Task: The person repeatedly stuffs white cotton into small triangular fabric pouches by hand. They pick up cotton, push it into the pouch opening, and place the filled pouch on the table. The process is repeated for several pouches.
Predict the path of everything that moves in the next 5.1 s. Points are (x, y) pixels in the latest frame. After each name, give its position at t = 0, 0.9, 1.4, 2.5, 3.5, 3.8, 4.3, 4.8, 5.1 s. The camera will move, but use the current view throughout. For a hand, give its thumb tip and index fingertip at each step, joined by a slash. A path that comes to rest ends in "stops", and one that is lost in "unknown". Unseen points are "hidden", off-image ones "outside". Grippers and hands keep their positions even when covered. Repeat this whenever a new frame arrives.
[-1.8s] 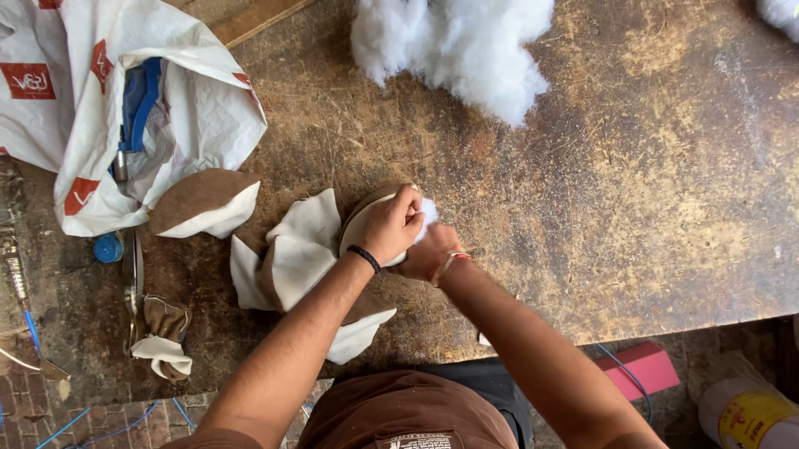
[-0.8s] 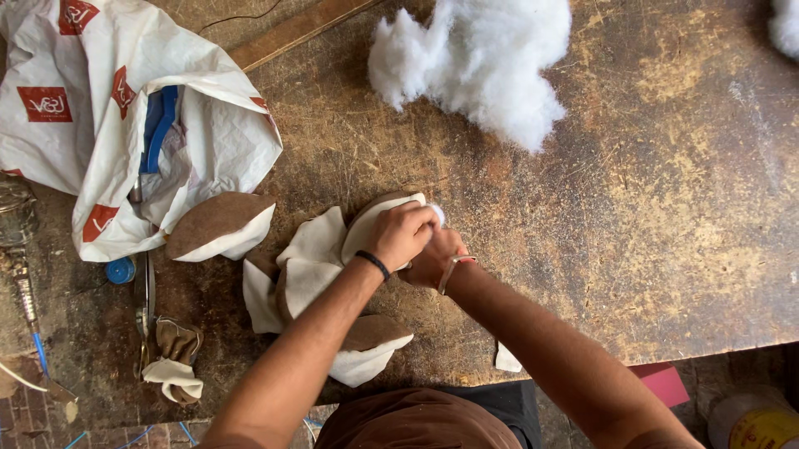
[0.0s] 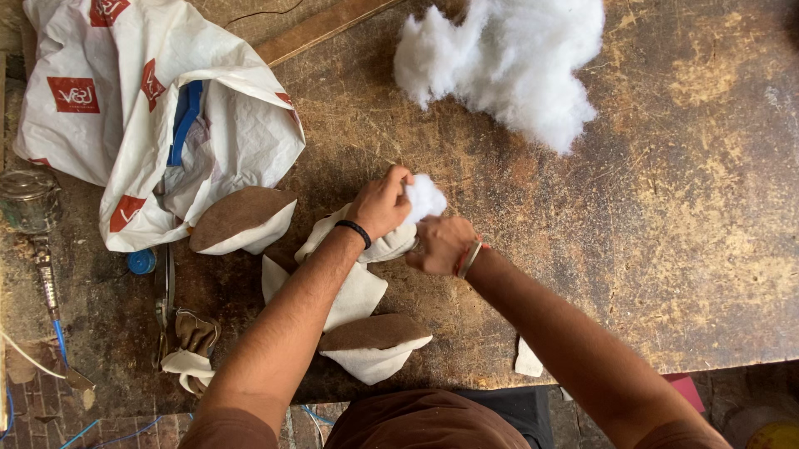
white and brown fabric pouch: (381, 237) (432, 261) (431, 247) (433, 242) (441, 243) (436, 248) (443, 258) (455, 252) (459, 271)
small cotton tuft: (424, 198) (452, 243) (454, 231) (455, 232) hidden hidden hidden hidden hidden
left hand: (407, 197)/(411, 180) (439, 247)/(422, 210) (433, 237)/(426, 205) (442, 238)/(427, 200) (456, 246)/(448, 208) (456, 253)/(413, 210) (450, 262)/(421, 220) (421, 289)/(414, 220) (473, 321)/(435, 220)
right hand: (412, 255)/(428, 243) (454, 295)/(452, 263) (412, 278)/(436, 240) (430, 283)/(447, 255) (449, 253)/(446, 221) (481, 247)/(483, 233) (475, 260)/(467, 259) (508, 239)/(488, 260) (524, 272)/(471, 269)

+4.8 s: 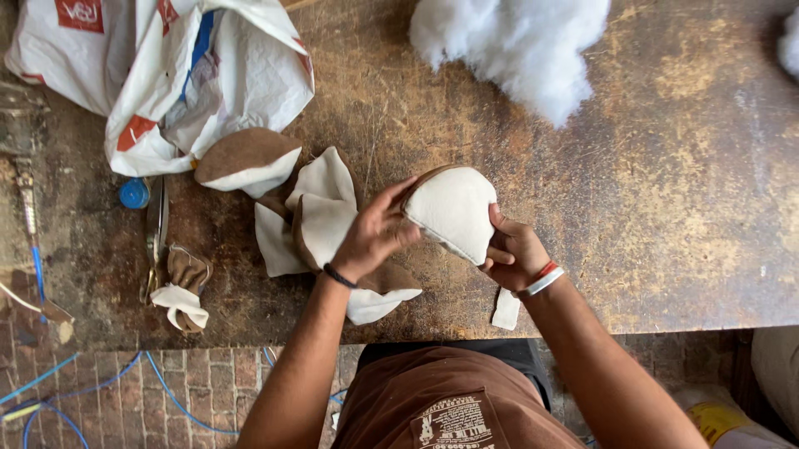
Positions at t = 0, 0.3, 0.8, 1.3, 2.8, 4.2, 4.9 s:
white and brown fabric pouch: (449, 212) (458, 225) (478, 230) (471, 241) (463, 228) (483, 255) (418, 361)
left hand: (418, 239)/(415, 179) (466, 263)/(440, 172) (494, 250)/(437, 169) (421, 268)/(436, 189) (475, 276)/(472, 220) (445, 240)/(442, 238) (376, 305)/(374, 301)
right hand: (498, 206)/(477, 224) (514, 225)/(465, 224) (535, 266)/(483, 260) (484, 290)/(478, 270) (506, 196)/(499, 196) (490, 237)/(478, 211) (424, 287)/(413, 281)

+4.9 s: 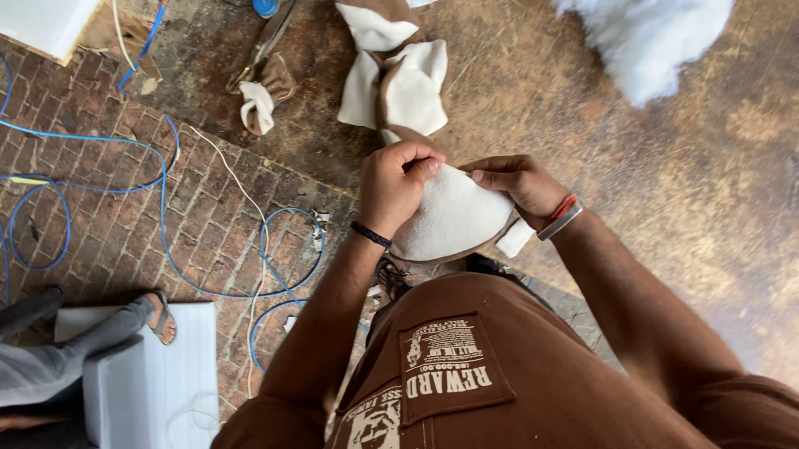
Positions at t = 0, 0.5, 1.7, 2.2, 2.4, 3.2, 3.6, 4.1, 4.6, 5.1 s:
white and brown fabric pouch: (449, 215) (395, 247) (344, 145) (319, 117) (311, 120) (312, 87) stops
white and brown fabric pouch: (402, 136) (402, 136) (402, 136) (402, 171) (411, 181) (434, 240) (454, 230) (464, 255) (420, 338) (479, 371)
left hand: (436, 161)/(437, 158) (361, 244)/(367, 210) (341, 140)/(300, 111) (343, 138)/(334, 82) (359, 142)/(359, 109) (414, 212)/(424, 198) (323, 147)/(300, 117) (392, 192)/(404, 166) (425, 329)/(420, 328) (456, 365)/(455, 353)
right hand: (477, 173)/(464, 173) (410, 226)/(410, 219) (408, 150)/(398, 158) (407, 178)/(424, 145) (427, 182)/(433, 174) (429, 259)/(444, 245) (457, 247)/(463, 230) (471, 282)/(464, 265) (407, 351)/(438, 353) (462, 395)/(486, 406)

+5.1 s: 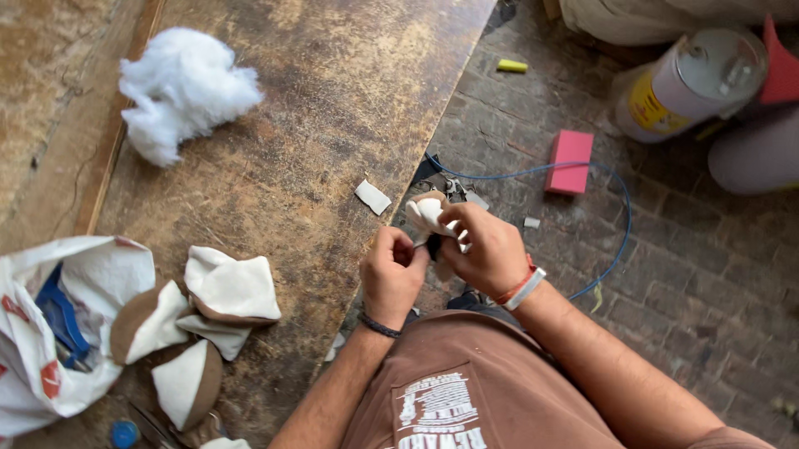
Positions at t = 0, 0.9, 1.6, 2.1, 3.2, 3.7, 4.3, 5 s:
white and brown fabric pouch: (432, 222) (291, 188) (312, 196) (312, 196) (297, 210) (298, 207) (297, 211) (267, 187)
large cotton clump: (185, 90) (185, 90) (195, 120) (155, 94) (164, 109) stops
small cotton tuft: hidden hidden hidden (370, 67) (321, 167) (290, 195) (296, 198) (292, 182)
left hand: (421, 244)/(407, 245) (295, 182)/(290, 184) (275, 110)/(263, 112) (218, 113)/(193, 103) (307, 179)/(295, 178) (303, 203)/(291, 206) (294, 207)/(282, 211) (285, 189)/(270, 192)
right hand: (440, 240)/(442, 218) (304, 153)/(292, 152) (262, 126)/(254, 137) (380, 63)/(377, 47) (349, 177)/(357, 168) (311, 181)/(306, 183) (323, 193)/(320, 195) (324, 186)/(311, 186)

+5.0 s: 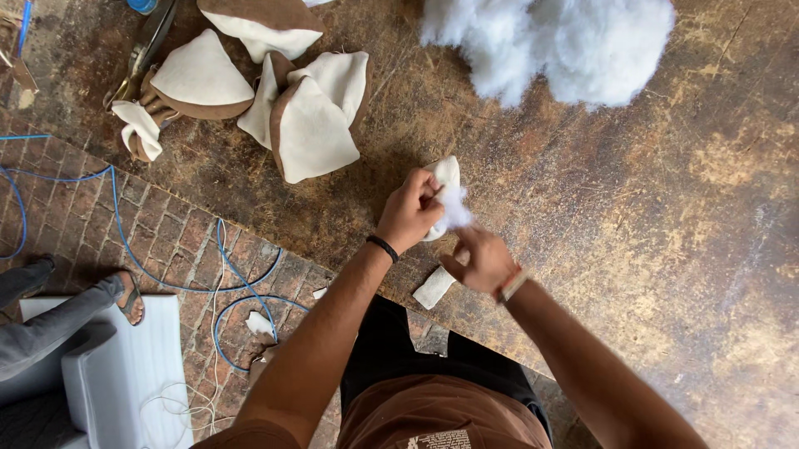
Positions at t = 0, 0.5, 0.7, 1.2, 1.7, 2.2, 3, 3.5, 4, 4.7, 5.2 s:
white and brown fabric pouch: (439, 193) (418, 213) (438, 234) (440, 261) (433, 221) (432, 222) (432, 222) (432, 222) (432, 222) (435, 228) (430, 228)
large cotton clump: (552, 44) (552, 44) (552, 44) (552, 44) (552, 44) (537, 60) (569, 183) (539, 230) (605, 188) stops
small cotton tuft: hidden hidden hidden hidden hidden hidden hidden hidden (549, 311) (517, 213) (460, 209)
left hand: (441, 206)/(436, 189) (483, 225)/(482, 208) (459, 196)/(438, 181) (487, 225)/(487, 222) (450, 183)/(443, 173) (491, 130)/(482, 114) (502, 246)/(499, 215) (458, 267)/(476, 277) (525, 184)/(535, 162) (460, 206)/(469, 192) (459, 202)/(470, 196)
right hand: (446, 253)/(448, 232) (428, 259)/(431, 247) (440, 249)/(444, 231) (425, 300)/(422, 283) (498, 211)/(517, 193) (474, 124)/(471, 106) (511, 260)/(521, 241) (484, 278)/(489, 258) (553, 304)/(547, 288) (535, 213)/(534, 204) (438, 237)/(444, 215)

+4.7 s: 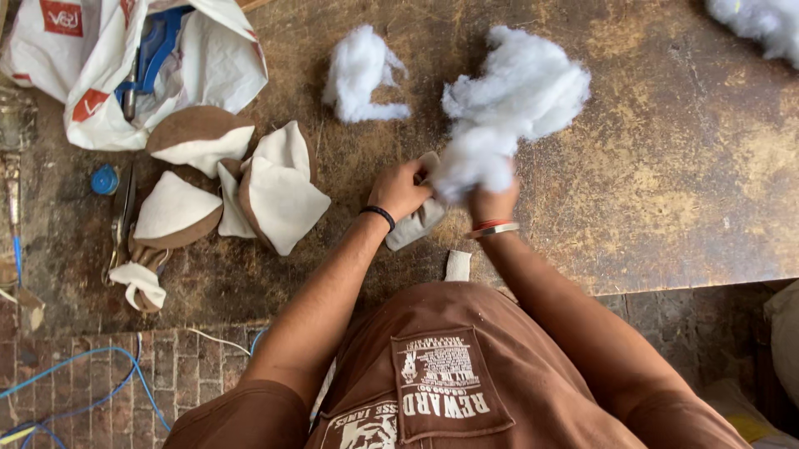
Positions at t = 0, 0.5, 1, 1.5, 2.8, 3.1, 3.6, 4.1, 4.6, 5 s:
white and brown fabric pouch: (416, 215) (405, 208) (396, 195) (387, 167) (391, 154) (391, 154) (391, 154) (391, 154) (362, 173) (365, 191)
large cotton clump: (522, 87) (522, 87) (522, 87) (522, 87) (515, 104) (591, 72) (579, 55) stops
small cotton tuft: (474, 163) (433, 198) (425, 182) (435, 176) hidden hidden hidden hidden hidden hidden
small cotton tuft: hidden hidden hidden hidden hidden (436, 157) (460, 173) (453, 187) (452, 170) (406, 183)
left hand: (428, 190)/(429, 176) (425, 186)/(430, 175) (410, 185)/(398, 173) (419, 180)/(419, 168) (495, 172)/(489, 118) (424, 144)/(426, 130) (448, 155)/(457, 142) (440, 190)/(440, 185) (396, 194)/(375, 212) (383, 196)/(361, 178)
right hand: (487, 153)/(483, 149) (429, 231)/(423, 211) (434, 225)/(438, 196) (416, 216)/(413, 201) (501, 172)/(494, 132) (562, 123)/(573, 81) (469, 173)/(466, 144) (446, 198)/(449, 176) (467, 166)/(458, 164) (426, 188)/(421, 179)

